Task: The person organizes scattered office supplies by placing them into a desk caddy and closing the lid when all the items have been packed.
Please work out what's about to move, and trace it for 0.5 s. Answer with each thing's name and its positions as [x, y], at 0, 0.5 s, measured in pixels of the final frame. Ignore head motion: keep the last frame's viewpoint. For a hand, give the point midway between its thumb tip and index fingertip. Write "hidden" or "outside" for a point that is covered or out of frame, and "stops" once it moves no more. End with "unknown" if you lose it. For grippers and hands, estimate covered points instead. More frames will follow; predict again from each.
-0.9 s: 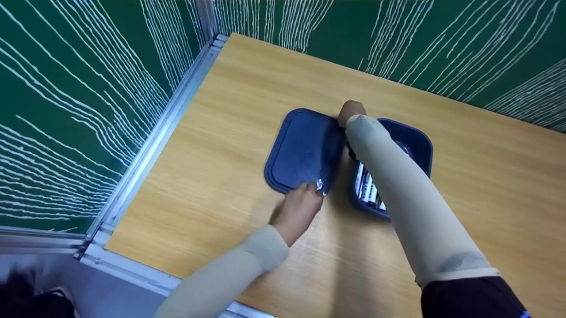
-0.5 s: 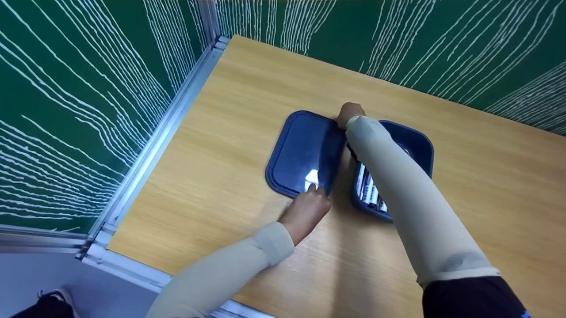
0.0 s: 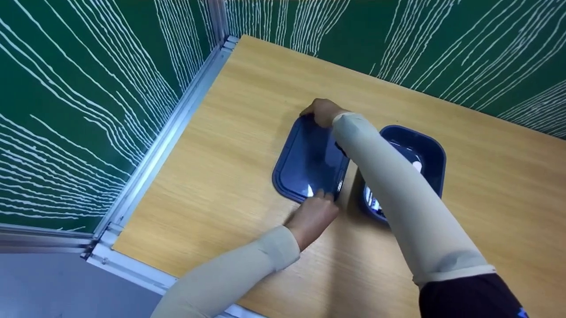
left hand: [334, 205] [317, 198]
right hand: [320, 113] [343, 109]

